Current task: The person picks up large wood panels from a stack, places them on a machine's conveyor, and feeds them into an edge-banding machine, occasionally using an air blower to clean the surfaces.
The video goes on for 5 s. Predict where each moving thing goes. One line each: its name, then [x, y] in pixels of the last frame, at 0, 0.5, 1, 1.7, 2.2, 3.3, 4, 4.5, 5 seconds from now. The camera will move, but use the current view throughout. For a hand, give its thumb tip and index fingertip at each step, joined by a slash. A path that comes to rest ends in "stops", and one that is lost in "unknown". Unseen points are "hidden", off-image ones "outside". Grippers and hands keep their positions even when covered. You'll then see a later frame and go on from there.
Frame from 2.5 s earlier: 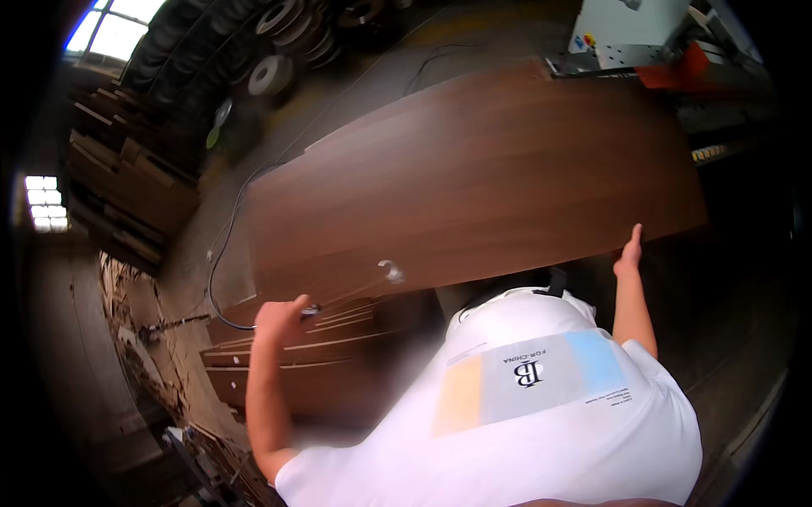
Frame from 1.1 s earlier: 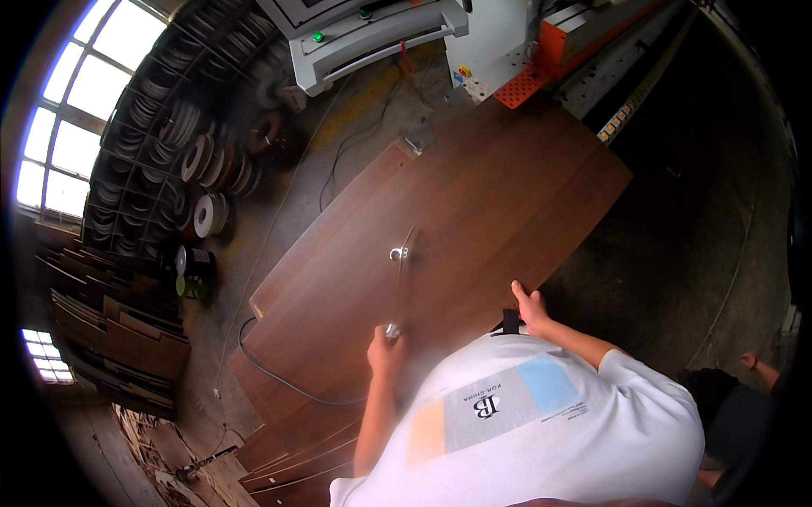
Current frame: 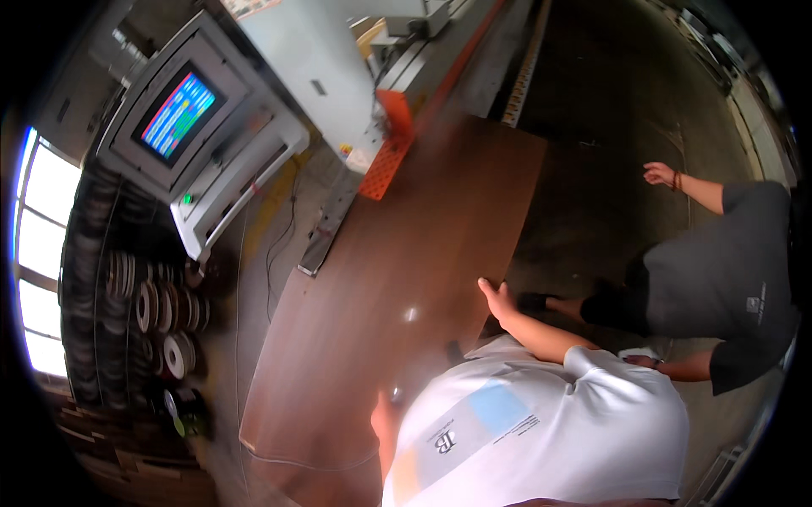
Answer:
wide brown wood panel: [387, 304] [399, 275] [409, 268] [413, 291] [426, 266] [525, 60] stops
air blow gun with hose: [396, 390] [388, 397] [374, 422] [278, 463] [225, 443] [401, 415] [402, 397] [391, 400] [393, 401]
left hand: [405, 398]/[391, 392] [388, 407]/[384, 396] [379, 429]/[369, 420] [281, 471]/[273, 468] [222, 447]/[221, 441] [399, 419]/[399, 412] [401, 410]/[395, 404] [382, 405]/[387, 398] [384, 405]/[388, 397]
right hand: [482, 280]/[487, 283] [478, 285]/[480, 287] [465, 321]/[472, 320] [456, 352]/[458, 360] [454, 350]/[460, 360] [489, 365]/[489, 372] [499, 372]/[501, 374] [517, 377]/[519, 386] [517, 366]/[521, 366]

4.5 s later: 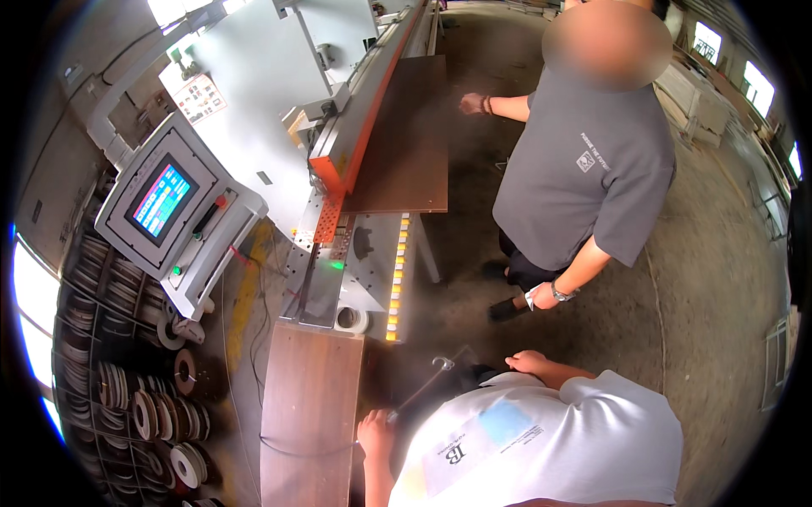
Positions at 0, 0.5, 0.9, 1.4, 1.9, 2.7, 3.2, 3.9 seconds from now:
air blow gun with hose: [395, 413] [394, 408] [336, 376] [236, 346] [232, 275] [241, 266] stops
left hand: [388, 421]/[390, 412] [388, 416]/[389, 407] [334, 386]/[331, 377] [250, 330]/[245, 327] [246, 272]/[242, 272] [291, 303]/[274, 296] [329, 323]/[319, 312] [326, 321]/[320, 313]
right hand: [506, 359]/[514, 368] [503, 351]/[507, 352] [480, 321]/[492, 331] [492, 323]/[500, 332] [511, 341]/[520, 348] [495, 348]/[500, 353] [487, 344]/[495, 347] [498, 354]/[504, 358]

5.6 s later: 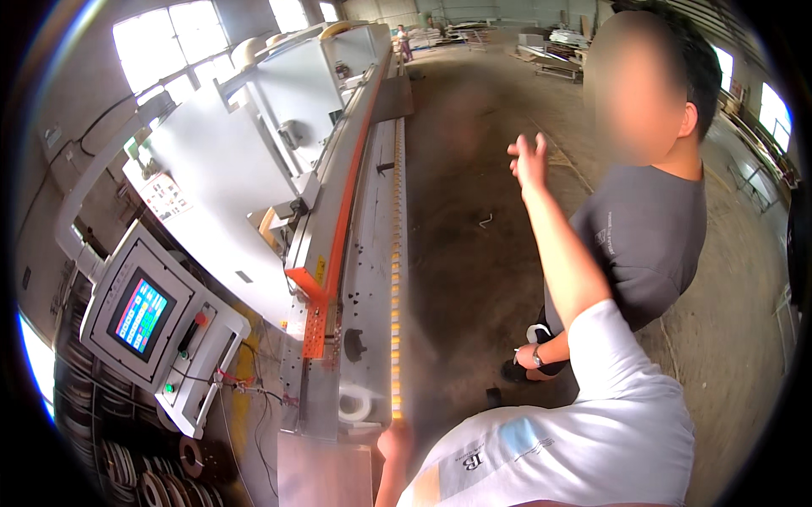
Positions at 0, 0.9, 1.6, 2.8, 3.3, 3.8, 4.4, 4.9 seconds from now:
left hand: [406, 422]/[403, 429] [413, 425]/[410, 428] [412, 427]/[409, 428] [419, 440]/[418, 437] outside [549, 472]/[550, 468] [547, 502]/[546, 498] outside
right hand: [521, 138]/[537, 135] [463, 307]/[474, 294] [461, 234]/[462, 216] [536, 416]/[534, 415] [455, 392]/[470, 390] [433, 432]/[439, 428] [464, 440]/[464, 435] [497, 452]/[499, 445]

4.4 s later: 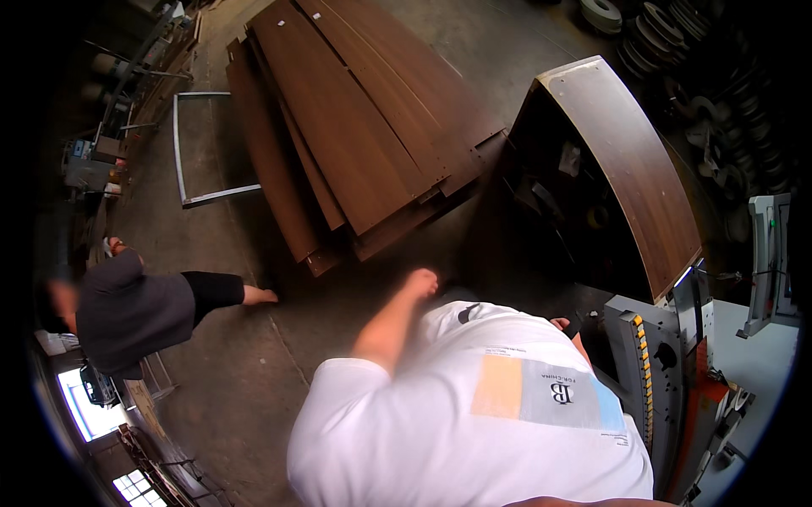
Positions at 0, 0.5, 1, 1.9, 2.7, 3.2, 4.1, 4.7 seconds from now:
narrow brown wood strip: [378, 82] [378, 82] [370, 70] [517, 45] [619, 83] [629, 134] [679, 208] [696, 246]
left hand: [435, 276]/[437, 280] [438, 192]/[444, 195] [435, 175]/[442, 179] [588, 215]/[587, 218] [539, 87]/[556, 75] [546, 92]/[571, 92] [632, 190]/[649, 192] [652, 224]/[667, 223]
right hand: [553, 323]/[552, 325] [538, 342]/[536, 346] [535, 320]/[533, 323] [631, 175]/[623, 178] [694, 272]/[685, 272] [668, 300]/[655, 310] [671, 296]/[661, 298] [677, 323]/[669, 326]

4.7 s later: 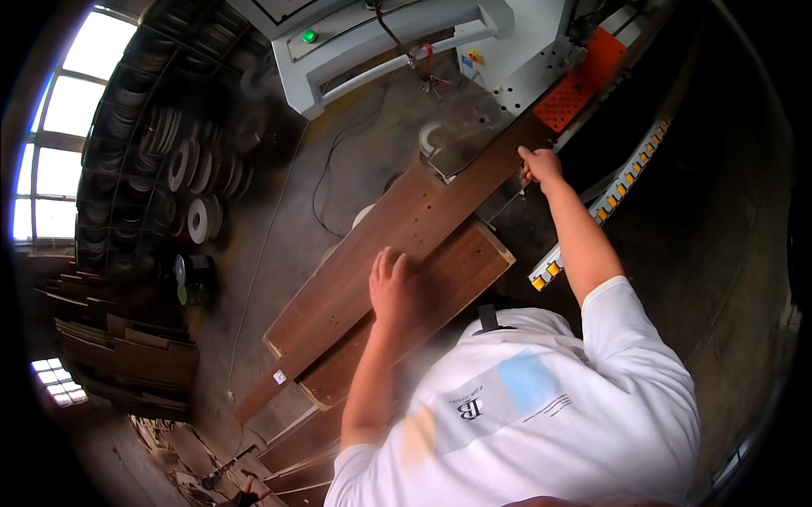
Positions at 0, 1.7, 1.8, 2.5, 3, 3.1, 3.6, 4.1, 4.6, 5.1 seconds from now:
narrow brown wood strip: [419, 241] [389, 263] [393, 259] [443, 217] [478, 183] [486, 177] [513, 151] [542, 130] [556, 111] [532, 129]
left hand: [414, 277]/[404, 255] [336, 326]/[350, 325] [336, 327]/[350, 327] [335, 332]/[347, 332] [339, 332]/[349, 332] [339, 332]/[349, 332] [342, 333]/[349, 329] [339, 333]/[344, 331] [367, 334]/[371, 337] [398, 341]/[395, 345]
right hand: [520, 147]/[527, 163] [451, 216]/[462, 227] [452, 216]/[463, 228] [449, 217]/[459, 233] [450, 216]/[460, 231] [451, 214]/[461, 230] [450, 215]/[461, 229] [443, 220]/[454, 234] [438, 224]/[442, 240] [480, 186]/[482, 201]

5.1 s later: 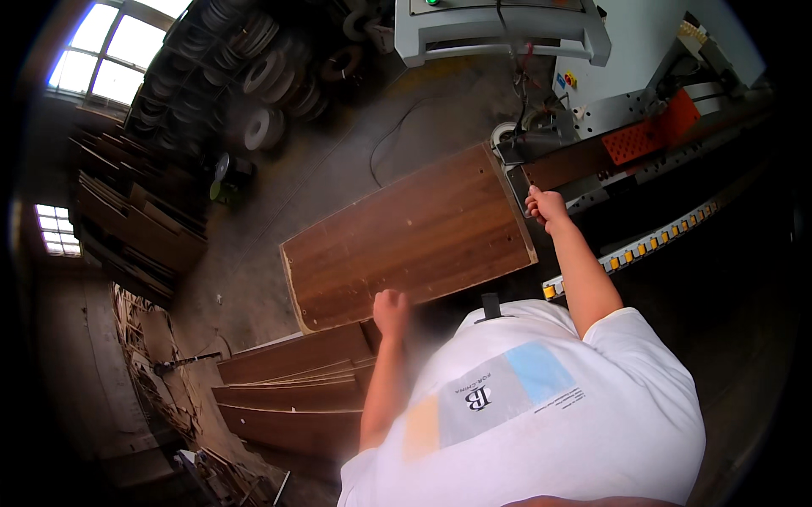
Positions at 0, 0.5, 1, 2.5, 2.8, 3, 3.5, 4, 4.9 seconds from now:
long brown wood panel with white sticker: [289, 428] [289, 428] [289, 428] [317, 451] [317, 447] [311, 451] [283, 451] [274, 430] [276, 362]
left hand: [402, 296]/[397, 298] [427, 321]/[426, 318] [439, 385]/[443, 383] [419, 441]/[430, 443] [415, 442]/[430, 435] [410, 442]/[428, 434] [383, 433]/[400, 424] [381, 400]/[392, 384] [359, 343]/[371, 339]
right hand: [532, 186]/[529, 200] [576, 163]/[569, 176] [426, 282]/[444, 288] [450, 350]/[458, 347] [463, 361]/[473, 357] [463, 355]/[472, 351] [399, 370]/[409, 368] [368, 362]/[371, 359] [454, 173]/[456, 175]

